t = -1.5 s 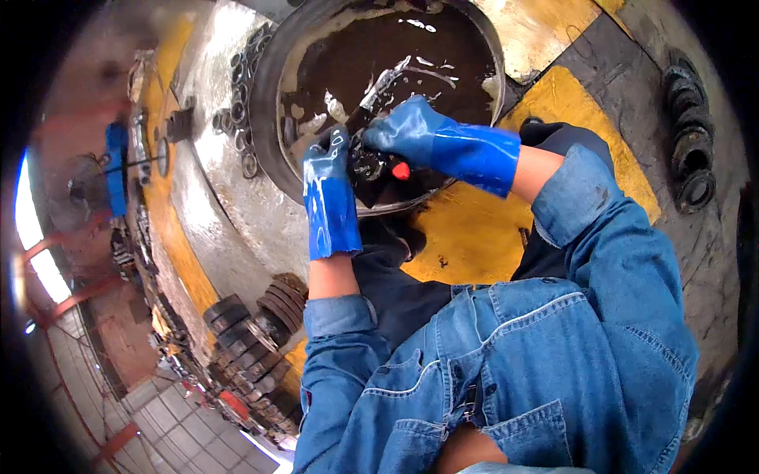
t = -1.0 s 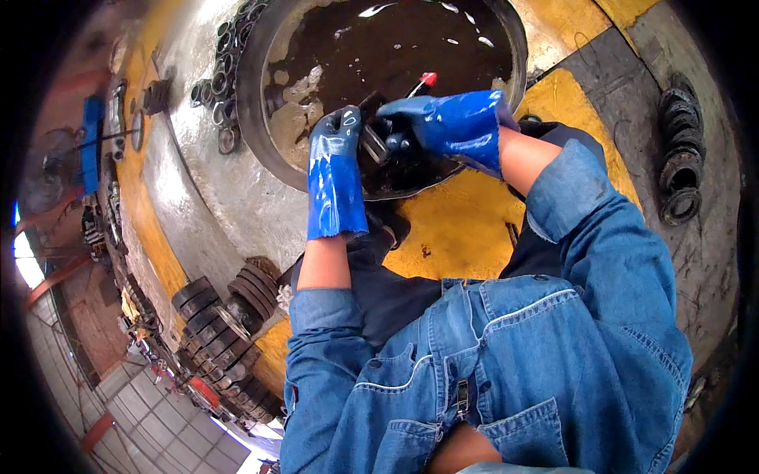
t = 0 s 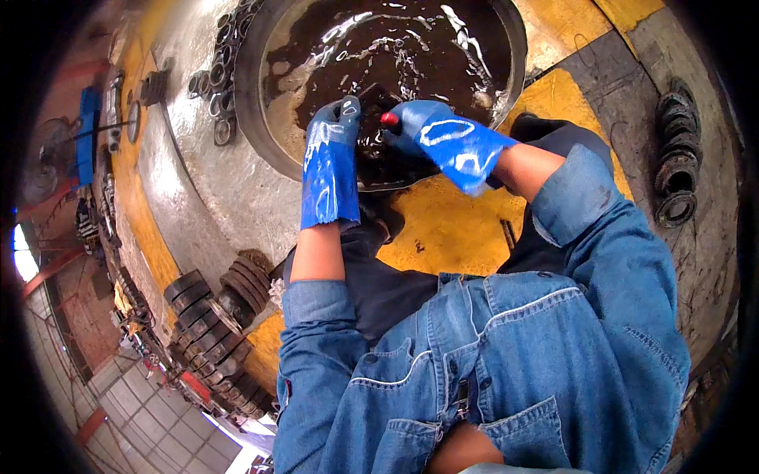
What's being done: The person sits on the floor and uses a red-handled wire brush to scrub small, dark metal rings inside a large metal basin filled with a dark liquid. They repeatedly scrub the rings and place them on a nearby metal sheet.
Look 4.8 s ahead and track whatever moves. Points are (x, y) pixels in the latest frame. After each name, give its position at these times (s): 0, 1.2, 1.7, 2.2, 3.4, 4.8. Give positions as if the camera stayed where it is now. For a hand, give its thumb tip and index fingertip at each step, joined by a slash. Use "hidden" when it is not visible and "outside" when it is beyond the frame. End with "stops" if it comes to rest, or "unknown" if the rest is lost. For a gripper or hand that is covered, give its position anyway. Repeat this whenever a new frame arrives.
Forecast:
brush with red-tipped black handle: (384, 124) (406, 112) (389, 110) (382, 130) (381, 118) (383, 126)
square metal flange with wide ring: (370, 121) (366, 123) (362, 123) (369, 125) (349, 139) (355, 144)
left hand: (353, 101)/(353, 106) (359, 102)/(354, 107) (379, 93)/(378, 104) (379, 139)/(369, 115) (359, 105)/(359, 110) (355, 106)/(354, 109)

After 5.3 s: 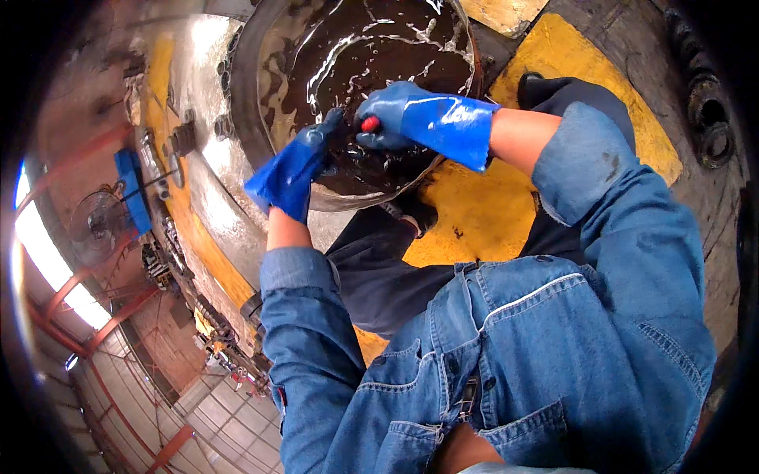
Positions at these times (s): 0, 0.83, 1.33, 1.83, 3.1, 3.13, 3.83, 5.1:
brush with red-tipped black handle: (369, 127) (344, 104) (362, 89) (366, 70) (365, 92) (361, 96) (379, 83) (352, 160)
square metal flange with wide ring: (350, 142) (345, 158) (355, 157) (340, 148) (358, 137) (352, 137) (344, 123) (337, 140)
left hand: (336, 119)/(346, 124) (319, 144)/(337, 139) (322, 143)/(339, 138) (302, 155)/(309, 143) (349, 146)/(337, 112) (347, 149)/(329, 120) (325, 132)/(341, 125) (303, 140)/(329, 126)
right hand: (369, 138)/(368, 128) (332, 121)/(343, 125) (347, 107)/(361, 116) (350, 84)/(367, 89) (352, 118)/(363, 127) (349, 123)/(360, 132) (364, 99)/(381, 90) (343, 169)/(335, 163)

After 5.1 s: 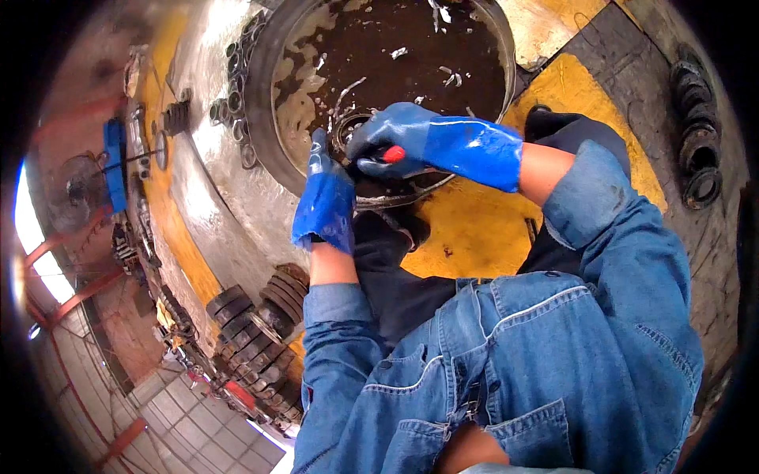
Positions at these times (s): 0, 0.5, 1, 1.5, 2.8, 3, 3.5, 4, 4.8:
brush with red-tipped black handle: (375, 158) (421, 68) (420, 116) (401, 99) (455, 98) stops
square metal flange with wide ring: (352, 137) (370, 138) (342, 136) (344, 136) (368, 159) (373, 156) (384, 146) stops
left hand: (318, 130)/(345, 122) (334, 130)/(351, 126) (312, 143)/(310, 128) (304, 141)/(315, 126) (319, 155)/(323, 133) (331, 154)/(334, 133) (347, 136)/(350, 127) (344, 137)/(353, 129) (339, 130)/(354, 126)
right hand: (365, 164)/(356, 158) (401, 80)/(405, 87) (409, 134)/(423, 136) (383, 114)/(388, 124) (446, 97)/(451, 88) (453, 97)/(461, 88) (456, 99)/(464, 87) stops

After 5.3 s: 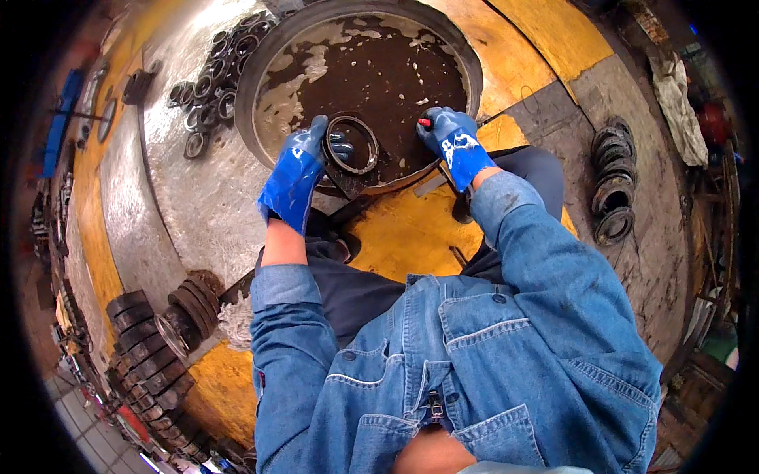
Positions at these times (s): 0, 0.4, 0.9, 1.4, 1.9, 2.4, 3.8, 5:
brush with red-tipped black handle: (423, 123) (423, 124) (422, 123) (423, 125) (421, 124) (421, 124) hidden (479, 48)
left hand: (316, 121)/(330, 127) (315, 118)/(331, 126) (314, 118)/(332, 129) (316, 120)/(327, 130) (316, 117)/(328, 127) (317, 114)/(332, 126) (367, 109)/(348, 106) (415, 94)/(405, 94)
right hand: (420, 128)/(429, 120) (420, 126)/(429, 121) (420, 127)/(427, 121) (422, 127)/(428, 121) (420, 127)/(426, 122) (420, 128)/(428, 122) (409, 123)/(411, 117) (456, 45)/(457, 53)

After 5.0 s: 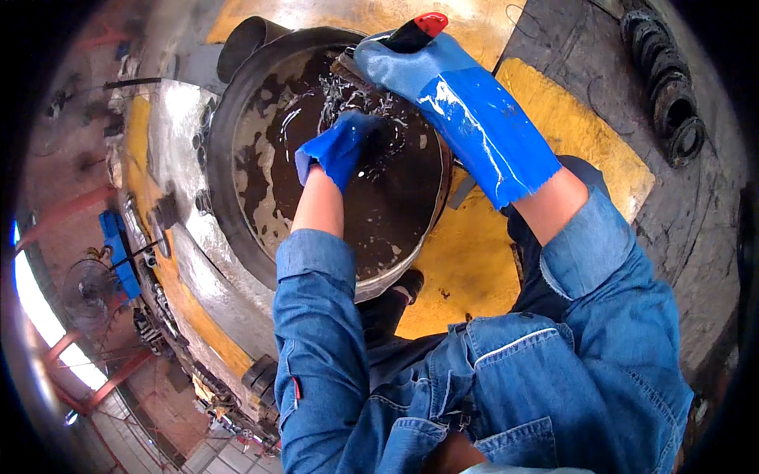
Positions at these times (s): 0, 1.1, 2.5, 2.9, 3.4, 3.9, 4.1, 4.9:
brush with red-tipped black handle: (389, 46) (382, 51) (364, 81) (358, 169) (317, 222) (314, 194) (332, 175) (356, 259)
square metal flange with raised collar: hidden hidden (381, 171) (321, 215) (333, 251) (340, 239) (338, 234) (335, 229)
left hand: (378, 126)/(371, 127) (369, 119)/(372, 125) (363, 139)/(365, 123) (283, 227)/(272, 202) (305, 255)/(290, 236) (307, 253)/(292, 233) (308, 256)/(291, 236) (291, 237)/(308, 223)
right hand: (355, 74)/(370, 76) (346, 58)/(367, 60) (345, 92)/(362, 91) (369, 155)/(369, 149) (306, 246)/(316, 232) (301, 215)/(308, 204) (316, 187)/(332, 183) (353, 265)/(346, 261)

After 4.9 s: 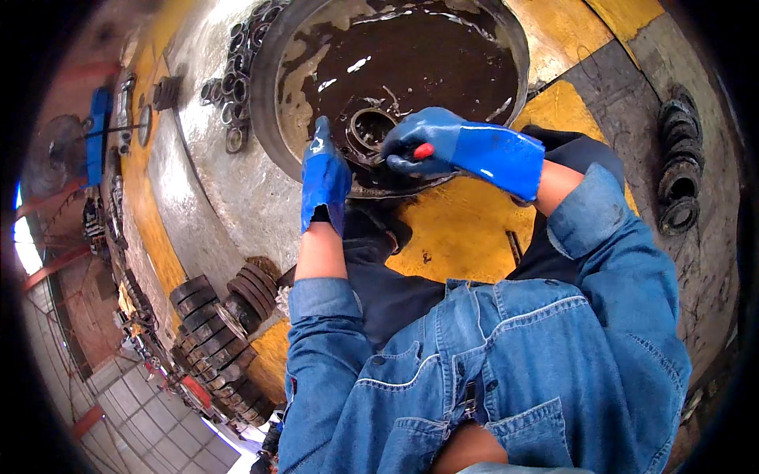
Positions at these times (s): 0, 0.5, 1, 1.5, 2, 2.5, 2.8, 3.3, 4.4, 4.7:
brush with red-tipped black handle: (401, 155) (407, 87) (435, 88) (375, 120) (443, 94) (436, 79) (431, 72) (422, 84) (417, 115) (404, 127)
square metal flange with raised collar: (370, 135) (368, 126) (360, 125) (384, 150) (359, 122) (370, 126) (362, 128) (353, 129) (383, 126) (382, 128)
left hand: (323, 122)/(343, 119) (320, 118)/(342, 110) (328, 141)/(324, 116) (350, 119)/(357, 115) (332, 139)/(321, 117) (331, 145)/(320, 118) (328, 146)/(317, 121) (324, 151)/(315, 128) (357, 106)/(354, 114) (355, 106)/(354, 118)
right hand: (396, 159)/(387, 155) (387, 95)/(394, 104) (425, 95)/(430, 97) (368, 133)/(362, 123) (428, 93)/(431, 106) (415, 80)/(422, 89) (418, 76)/(414, 88) (401, 97)/(407, 103) (403, 110)/(391, 117) (403, 140)/(399, 133)

